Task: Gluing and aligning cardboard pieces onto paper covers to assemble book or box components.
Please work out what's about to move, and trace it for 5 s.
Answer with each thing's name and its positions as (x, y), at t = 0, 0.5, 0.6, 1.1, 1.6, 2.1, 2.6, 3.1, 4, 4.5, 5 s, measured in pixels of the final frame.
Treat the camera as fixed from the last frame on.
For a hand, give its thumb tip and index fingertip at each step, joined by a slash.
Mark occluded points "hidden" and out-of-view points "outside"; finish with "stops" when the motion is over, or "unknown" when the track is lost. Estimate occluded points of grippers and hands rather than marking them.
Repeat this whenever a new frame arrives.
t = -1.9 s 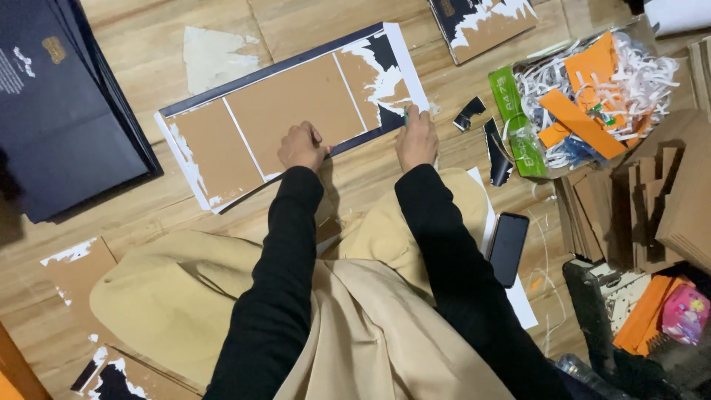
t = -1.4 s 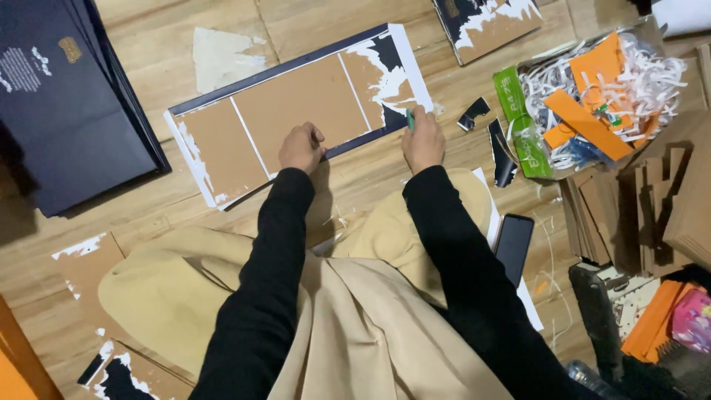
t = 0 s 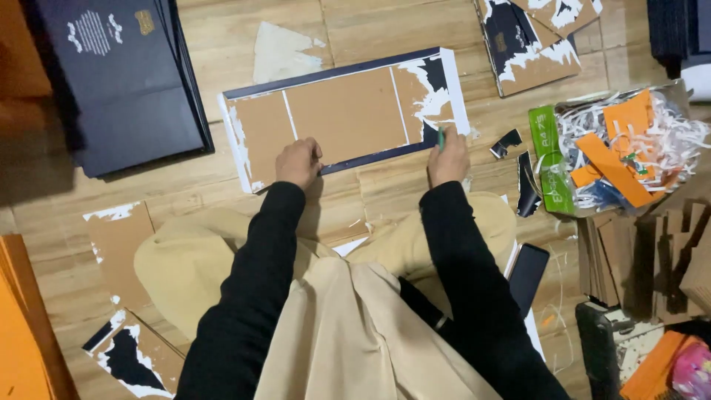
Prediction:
navy paper cover with brown cardboard panels: (344, 117) (352, 103) (353, 99) (344, 92) (337, 91) (341, 91) (345, 89) (343, 92) (348, 93) stops
small green lighter: (441, 140) (410, 133) (411, 112) (348, 146) (337, 164) (315, 192) (324, 203) (320, 189) (338, 173) (435, 62) (350, 149)
left hand: (318, 165)/(318, 158) (335, 160)/(333, 155) (348, 157)/(344, 152) (327, 176)/(309, 164) (321, 174)/(306, 161) (316, 172)/(309, 160) (303, 149)/(307, 147) (303, 141)/(304, 147) (324, 185)/(306, 151) (329, 180)/(312, 144) (322, 182)/(311, 149)
right hand: (437, 148)/(444, 135) (406, 140)/(421, 121) (410, 121)/(420, 99) (351, 157)/(351, 141) (334, 179)/(334, 165) (311, 211)/(307, 196) (317, 218)/(315, 203) (317, 204)/(314, 194) (339, 189)/(336, 178) (438, 70)/(442, 58) (355, 164)/(358, 149)

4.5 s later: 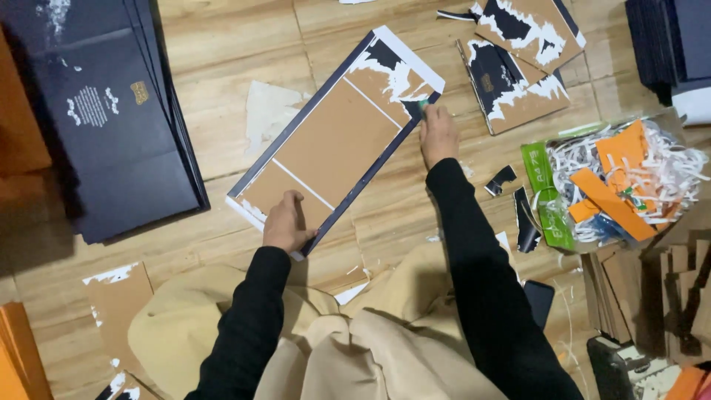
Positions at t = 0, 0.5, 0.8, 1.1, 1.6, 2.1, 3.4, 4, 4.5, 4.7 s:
navy paper cover with brown cardboard panels: (337, 142) (340, 152) (330, 182) (338, 183) (334, 166) (335, 142) (313, 127) (308, 127) stops
small green lighter: (423, 108) (342, 194) (361, 228) (433, 206) (433, 206) (433, 206) (433, 206) (379, 205) (390, 211) (397, 209)
left hand: (316, 235)/(298, 200) (310, 235)/(299, 203) (268, 210)/(259, 194) (262, 215)/(246, 197) (306, 245)/(263, 207) (335, 226)/(338, 220) (348, 224)/(335, 209) (343, 219)/(333, 207) stops
right hand: (422, 122)/(426, 111) (343, 217)/(345, 202) (361, 246)/(370, 230) (371, 240)/(376, 234) (366, 212)/(380, 202) (391, 196)/(388, 186) (379, 197)/(388, 175) (378, 222)/(378, 204) (381, 225)/(386, 207) (386, 221)/(396, 204)

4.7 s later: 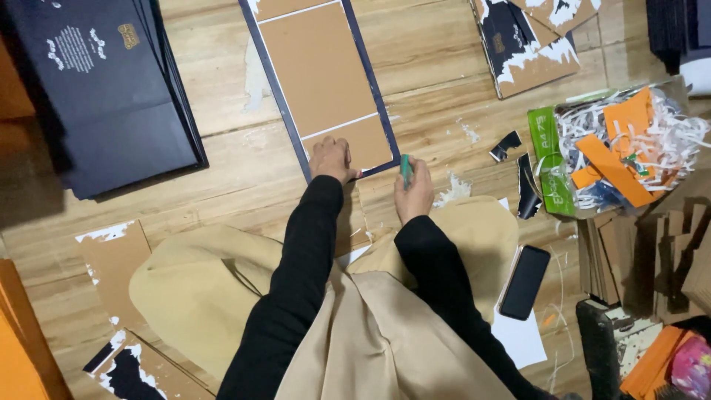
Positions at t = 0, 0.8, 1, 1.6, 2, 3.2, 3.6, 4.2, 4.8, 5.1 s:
navy paper cover with brown cardboard panels: (319, 70) (322, 71) (326, 68) (342, 84) (330, 105) (316, 155) (316, 155) (308, 93) (309, 67) (294, 69)
small green lighter: (405, 170) (363, 178) (351, 183) (350, 188) (503, 142) outside outside (620, 121) (377, 167) (375, 160)
left hand: (357, 176)/(345, 162) (347, 172)/(343, 162) (347, 150)/(343, 154) (336, 200)/(321, 178) (331, 193)/(318, 184) unknown
right hand: (399, 178)/(409, 160) (365, 195)/(366, 175) (352, 192)/(355, 177) (352, 206)/(357, 184) (501, 164)/(558, 165) outside outside (596, 115)/(636, 111) (361, 177)/(382, 164) (362, 165)/(384, 149)

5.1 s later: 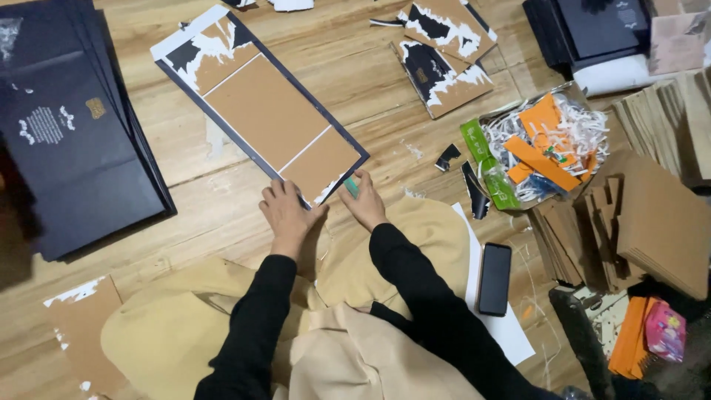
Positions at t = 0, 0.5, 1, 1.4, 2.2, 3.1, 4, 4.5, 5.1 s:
small green lighter: (351, 187) (363, 177) (349, 181) (360, 169) (373, 157) (317, 214) (353, 184) (315, 191) (315, 206)
left hand: (326, 206)/(297, 194) (328, 206)/(304, 188) (328, 199)/(304, 182) (329, 200)/(306, 183) (326, 198)/(304, 180) (309, 189)/(301, 191) (291, 204)/(280, 182) (296, 198)/(284, 174) (297, 195)/(286, 170)
right hand: (340, 188)/(357, 172) (360, 182)/(364, 170) (346, 186)/(351, 176) (354, 176)/(360, 166) (368, 159)/(375, 152) (319, 223)/(321, 214) (352, 194)/(353, 180) (316, 196)/(317, 188) (317, 208)/(315, 198)

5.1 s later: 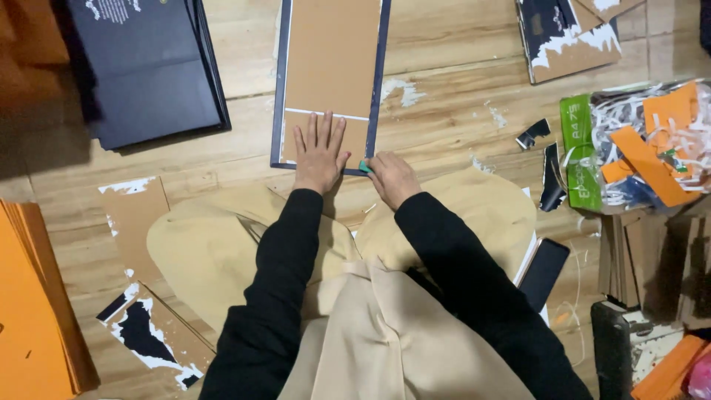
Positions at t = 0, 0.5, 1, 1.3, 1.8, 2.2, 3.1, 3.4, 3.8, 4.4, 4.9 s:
navy paper cover with brown cardboard panels: (332, 52) (322, 72) (324, 46) (383, 117) (381, 99) (353, 79) (336, 55) (341, 71) (343, 81) (339, 81) (338, 72)
small green lighter: (366, 168) (447, 170) stops
left hand: (350, 151)/(344, 119) (277, 159)/(255, 149) (252, 126)/(247, 113) (218, 140)/(257, 149) unknown
right hand: (369, 172)/(369, 162) (381, 191)/(379, 176) (381, 179)/(384, 156) (450, 121)/(513, 73) (420, 186)/(419, 176) (387, 147)/(388, 147) (384, 153)/(393, 139) (376, 187)/(386, 152) (386, 162)/(391, 143) (349, 174)/(361, 161) (361, 227)/(365, 225)

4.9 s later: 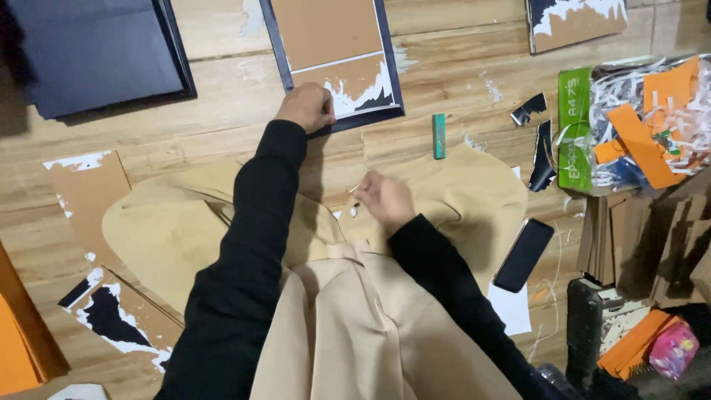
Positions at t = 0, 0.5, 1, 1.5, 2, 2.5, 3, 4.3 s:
navy paper cover with brown cardboard panels: (328, 17) (321, 11) (321, 8) outside outside (335, 20) (354, 33) (323, 108)
small green lighter: (439, 136) (367, 124) (390, 118) (389, 115) (388, 111) (468, 163) (468, 163) (458, 95)
left hand: (330, 120)/(326, 116) (332, 125)/(326, 106) (326, 122)/(325, 111) (329, 112)/(324, 108) (329, 79)/(319, 98) (308, 133)/(291, 118) (298, 126)/(291, 109) (399, 142)/(391, 92)
right hand: (355, 192)/(359, 190) (373, 135)/(373, 113) (382, 127)/(384, 106) (311, 162)/(310, 136) (383, 133)/(377, 111) (423, 132)/(426, 121) (403, 165)/(421, 152) (446, 104)/(449, 89)

